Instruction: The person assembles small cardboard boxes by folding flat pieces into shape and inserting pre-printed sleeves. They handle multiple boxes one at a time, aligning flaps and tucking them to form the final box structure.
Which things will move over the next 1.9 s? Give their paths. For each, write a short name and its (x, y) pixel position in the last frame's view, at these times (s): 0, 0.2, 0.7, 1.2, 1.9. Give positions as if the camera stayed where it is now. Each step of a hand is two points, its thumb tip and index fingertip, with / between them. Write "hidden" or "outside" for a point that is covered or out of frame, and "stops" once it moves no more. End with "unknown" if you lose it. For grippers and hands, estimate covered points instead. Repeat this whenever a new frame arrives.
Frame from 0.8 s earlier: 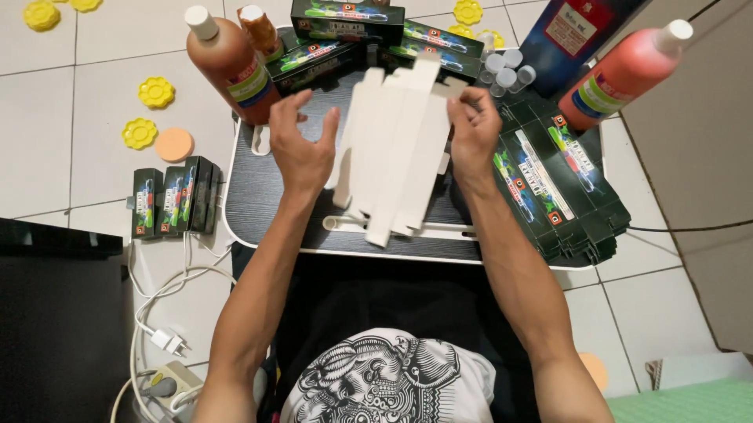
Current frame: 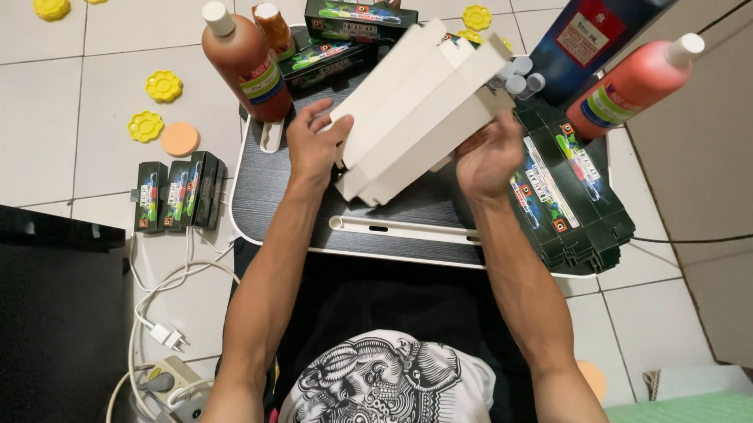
flat white cardboard box blank: (418, 114) (409, 135) (387, 181) (392, 191) (385, 190)
left hand: (349, 118)/(326, 102) (355, 100)/(353, 88) (387, 115)/(380, 84) (392, 122)/(392, 123) (400, 129)/(398, 121)
right hand: (514, 103)/(499, 92) (539, 100)/(481, 104) (407, 156)/(405, 141) (409, 139)/(407, 128) (408, 144)/(408, 128)

